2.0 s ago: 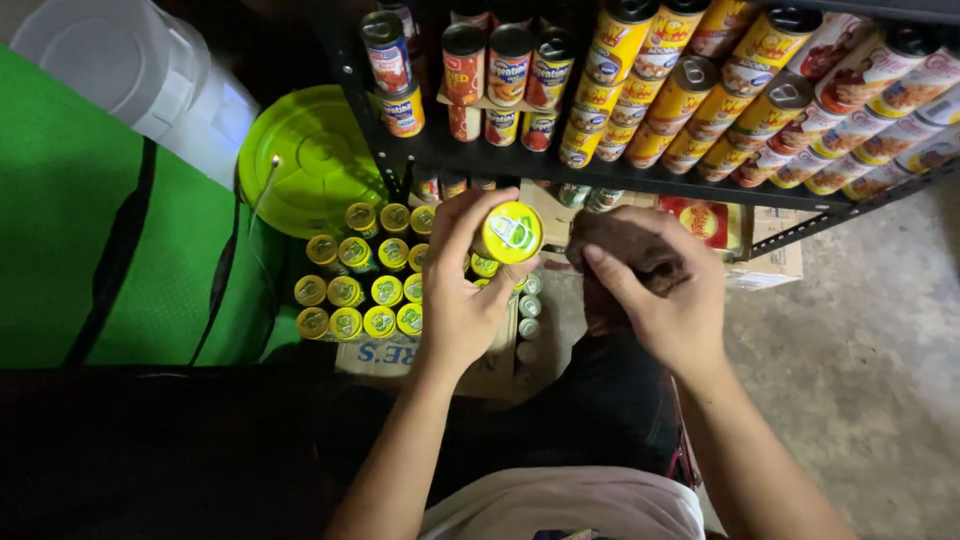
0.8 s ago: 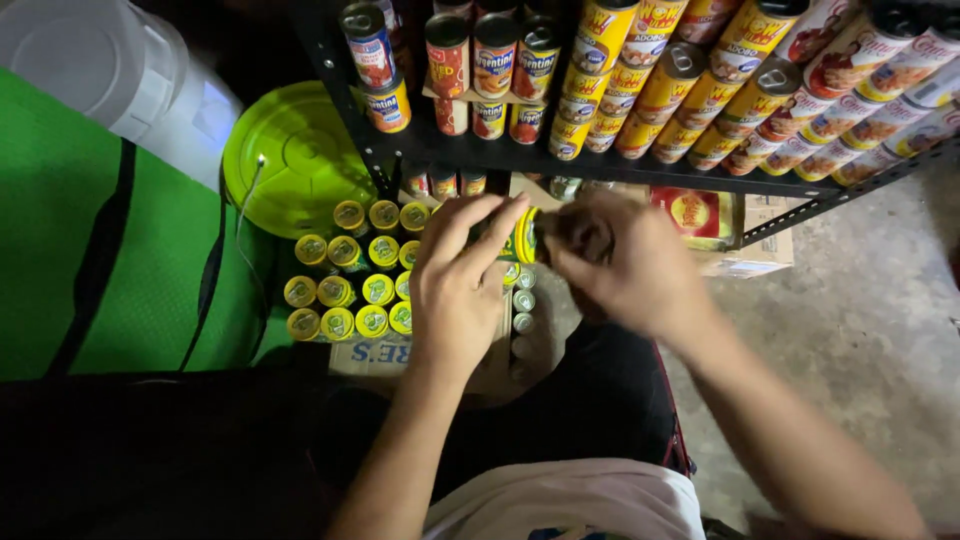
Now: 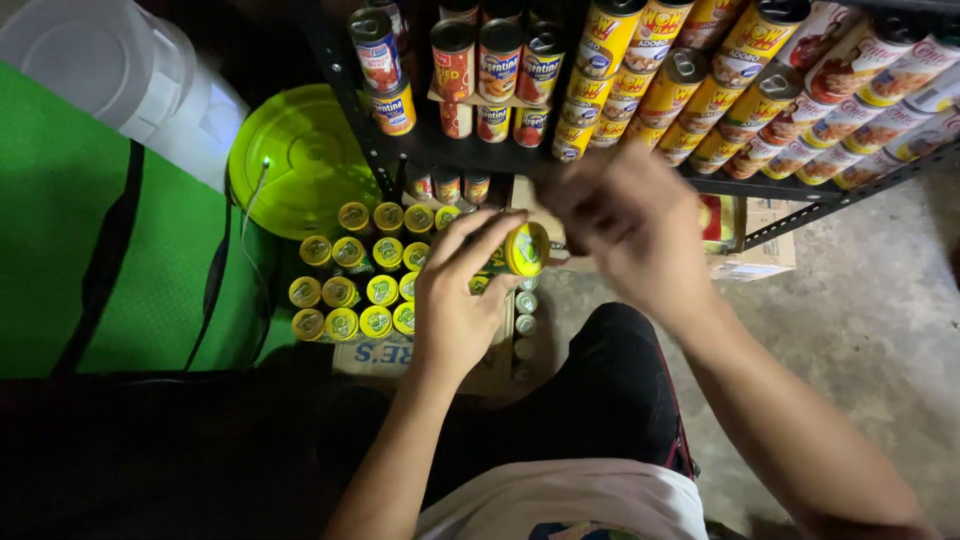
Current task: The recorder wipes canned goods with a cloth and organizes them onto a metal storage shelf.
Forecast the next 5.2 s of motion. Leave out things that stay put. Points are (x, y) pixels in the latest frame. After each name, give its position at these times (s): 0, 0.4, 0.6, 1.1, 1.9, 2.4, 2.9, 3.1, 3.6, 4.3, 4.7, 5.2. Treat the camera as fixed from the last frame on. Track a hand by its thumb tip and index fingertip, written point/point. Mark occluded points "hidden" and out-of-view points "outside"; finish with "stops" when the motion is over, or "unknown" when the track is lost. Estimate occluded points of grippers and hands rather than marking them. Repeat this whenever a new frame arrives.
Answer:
green and yellow Mega sardines can: (516, 247) (491, 226) (472, 208) (499, 96) outside outside outside outside outside outside outside hidden
brown cloth: (597, 210) (611, 80) (617, 23) outside outside outside outside outside outside outside outside outside
left hand: (522, 268)/(521, 211) (515, 259)/(472, 185) (497, 245)/(442, 171) (457, 98)/(471, 54) outside outside outside outside outside outside outside outside

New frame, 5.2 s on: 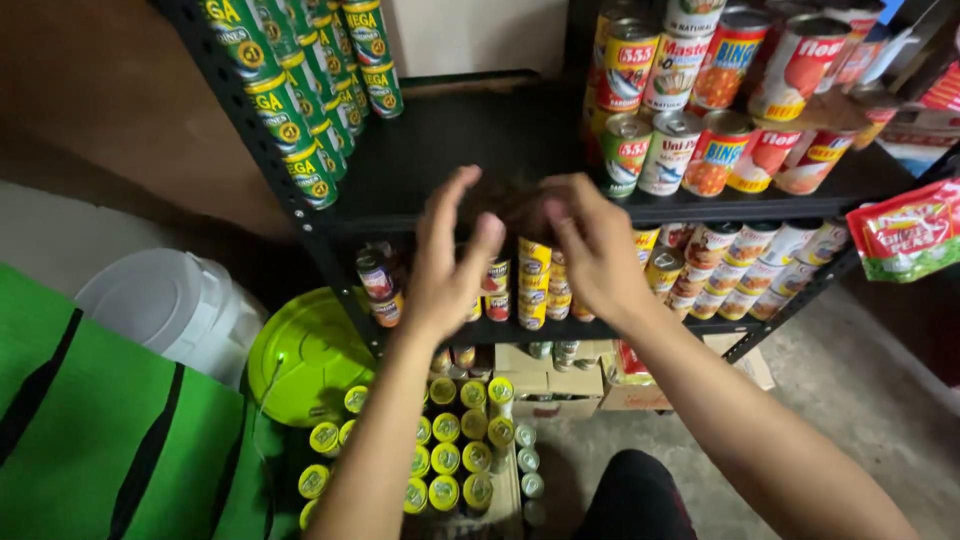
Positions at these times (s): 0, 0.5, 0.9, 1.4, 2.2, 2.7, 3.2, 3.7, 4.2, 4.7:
brown cloth: (518, 207) (613, 360) (611, 409) (624, 385) (609, 390) (587, 415) (611, 436) (584, 441) (577, 437) (498, 414)
green and yellow Mega sardines can: hidden hidden hidden hidden hidden hidden (471, 503) (471, 509) (481, 513) (488, 388)
left hand: (493, 231)/(481, 174) (593, 381)/(585, 340) (580, 402)/(585, 368) (565, 370)/(578, 364) (559, 393)/(571, 365) (580, 435)/(573, 391) (475, 475)/(471, 440) (473, 514)/(482, 491) (471, 539)/(483, 493) (465, 439)/(485, 420)
right hand: (548, 209)/(530, 205) (632, 292)/(613, 300) (667, 367)/(634, 373) (692, 374)/(672, 370) (629, 396)/(612, 389) (603, 400)/(581, 396) (626, 409)/(598, 413) (606, 448)/(596, 447) (591, 434)/(570, 423) (520, 476)/(490, 412)

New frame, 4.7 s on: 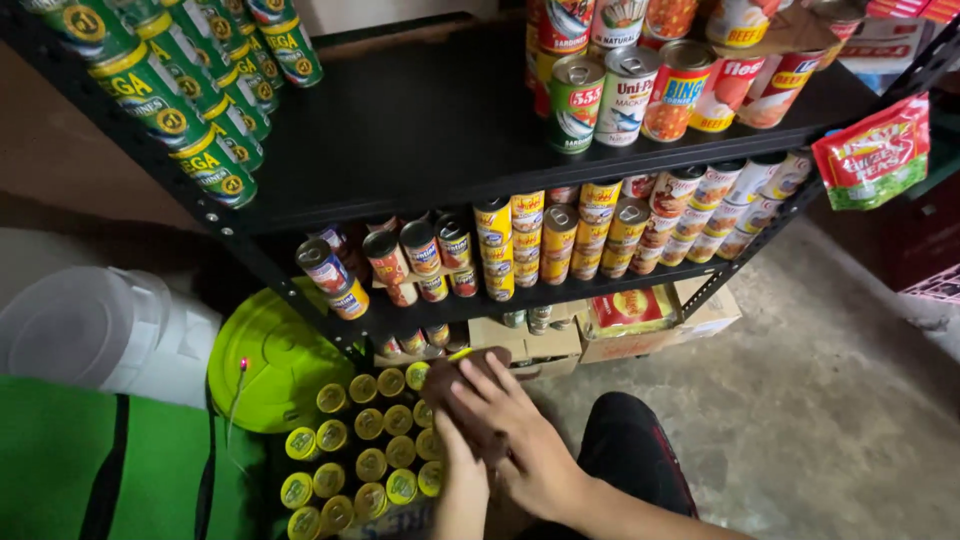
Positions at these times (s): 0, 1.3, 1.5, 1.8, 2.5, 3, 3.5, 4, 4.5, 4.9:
brown cloth: (462, 390) (491, 386) (495, 355) (477, 389) (488, 354) (459, 352) (475, 365) (541, 397) (539, 394) (559, 379)
green and yellow Mega sardines can: (461, 361) (479, 329) (471, 331) (460, 334) (460, 377) (443, 361) (440, 368) (456, 351) (477, 347) (487, 348)
left hand: (442, 413)/(461, 392) (453, 330)/(453, 324) (450, 339)/(475, 328) (430, 327)/(437, 317) (427, 348)/(451, 340) (411, 335)/(427, 316) (411, 342)/(429, 323) (438, 336)/(471, 333) (473, 349)/(485, 347) (494, 358)/(501, 348)
right hand: (493, 447)/(458, 388) (493, 408)/(482, 341) (499, 369)/(484, 303) (480, 429)/(467, 357) (479, 387)/(470, 356) (457, 382)/(451, 313) (463, 401)/(466, 339) (499, 387)/(521, 358) (511, 399)/(526, 383) (531, 377)/(543, 363)

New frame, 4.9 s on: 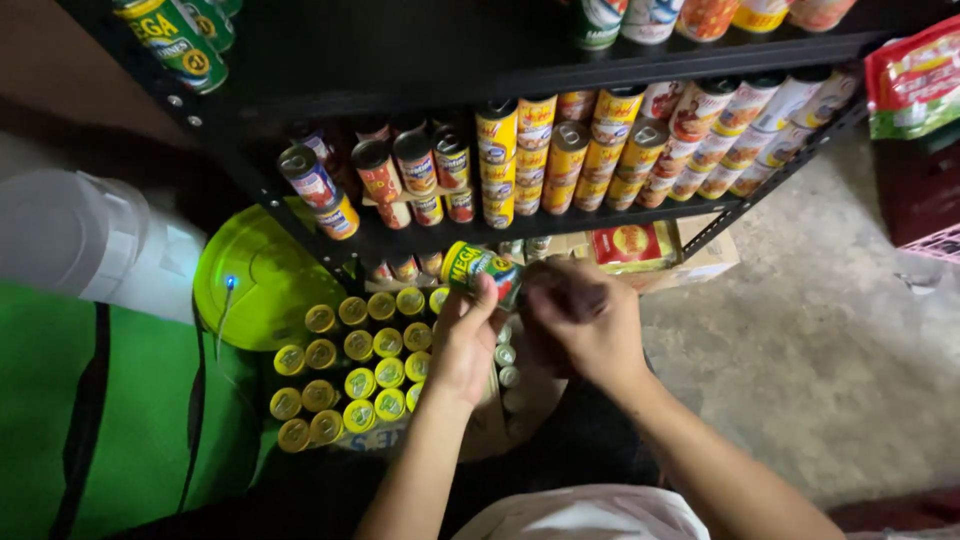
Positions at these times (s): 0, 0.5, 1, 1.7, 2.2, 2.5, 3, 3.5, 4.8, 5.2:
brown cloth: (558, 307) (597, 267) (557, 274) (570, 277) (617, 286) (662, 257) (603, 167) outside (488, 109) (543, 365)
green and yellow Mega sardines can: (483, 273) (536, 244) (513, 234) (537, 213) outside outside outside outside outside outside
left hand: (490, 284)/(497, 276) (554, 269)/(557, 205) (507, 262)/(528, 203) (522, 259)/(545, 185) (453, 38)/outside (412, 18)/outside (396, 18)/outside (354, 7)/outside (365, 23)/(342, 3) (442, 376)/(445, 363)
right hand: (528, 304)/(542, 291) (569, 267)/(579, 249) (564, 276)/(550, 272) (545, 247)/(562, 253) (623, 264)/(608, 238) (685, 235)/(669, 204) (557, 177)/(555, 150) outside (446, 116)/(463, 104) (517, 335)/(523, 337)

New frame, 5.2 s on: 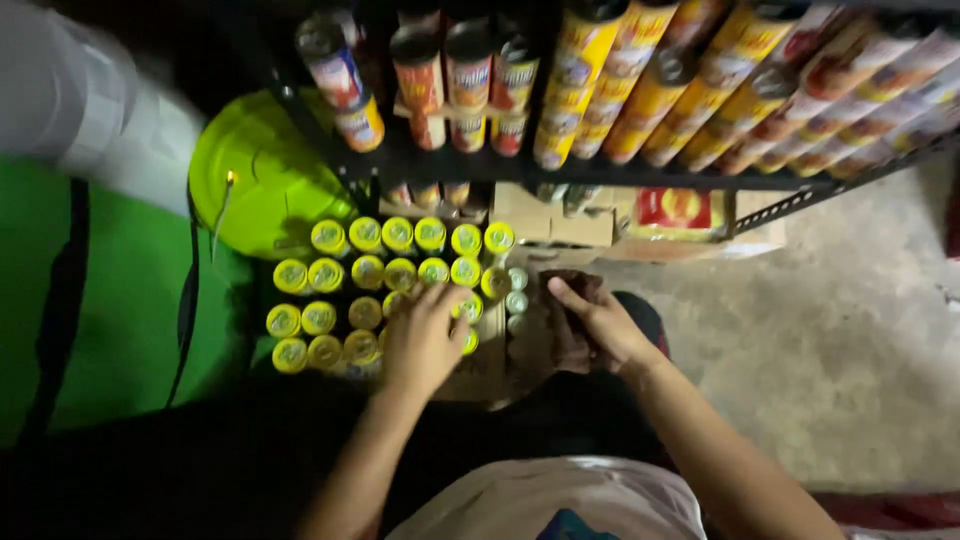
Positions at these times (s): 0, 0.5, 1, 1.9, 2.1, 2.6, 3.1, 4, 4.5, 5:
brown cloth: (574, 320) (542, 365) (545, 356) (633, 307) (638, 264) (630, 293) (603, 286) (578, 240) (579, 248) (594, 250)
green and yellow Mega sardines can: (468, 341) (468, 349) (469, 343) hidden hidden (593, 194) (556, 196) (501, 238) (511, 238) (517, 217)
left hand: (463, 315)/(469, 302) (489, 379)/(481, 343) (480, 376)/(489, 340) (587, 243)/(597, 213) (581, 216)/(603, 198) (573, 207)/(571, 187) (524, 197)/(534, 173) (463, 214)/(499, 173) (495, 215)/(509, 175) (485, 180)/(474, 146)
right hand: (554, 283)/(554, 283) (506, 336)/(524, 349) (531, 333)/(536, 357) (632, 294)/(642, 226) (627, 287)/(668, 193) (607, 311)/(646, 218) (589, 306)/(611, 202) (540, 281)/(556, 166) (551, 291)/(568, 169) (566, 288)/(589, 170)

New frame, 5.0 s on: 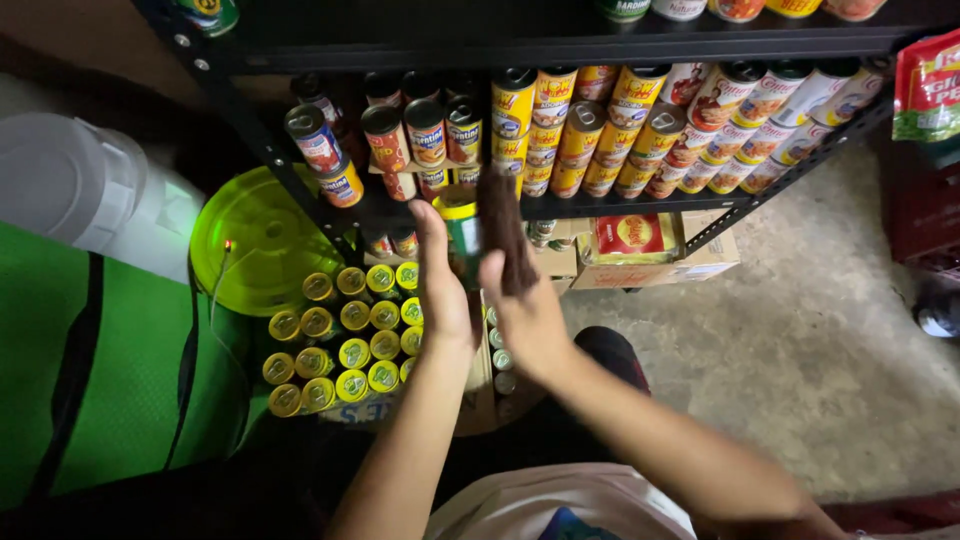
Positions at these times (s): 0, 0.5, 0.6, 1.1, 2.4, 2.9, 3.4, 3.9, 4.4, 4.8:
brown cloth: (506, 233) (502, 238) (505, 221) (478, 259) (513, 264) (501, 270) (479, 279) (506, 286) (527, 309) (523, 264)
green and yellow Mega sardines can: (462, 233) (455, 234) (456, 212) (421, 218) (413, 231) (453, 257) (454, 234) (468, 239) (479, 251) (467, 243)
left hand: (425, 197)/(424, 184) (466, 193)/(429, 193) (455, 175)/(432, 167) (370, 185)/(418, 186) (429, 223)/(425, 208) (486, 240)/(481, 211) (473, 230)/(471, 205) (489, 237)/(483, 210) (493, 232)/(492, 213) (504, 233)/(481, 206)
right hand: (483, 256)/(498, 179) (484, 256)/(489, 196) (482, 238)/(492, 188) (464, 269)/(475, 239) (490, 259)/(492, 250) (480, 281)/(492, 277) (449, 277)/(467, 271) (486, 293)/(491, 273) (492, 280)/(491, 270) (508, 272)/(526, 266)

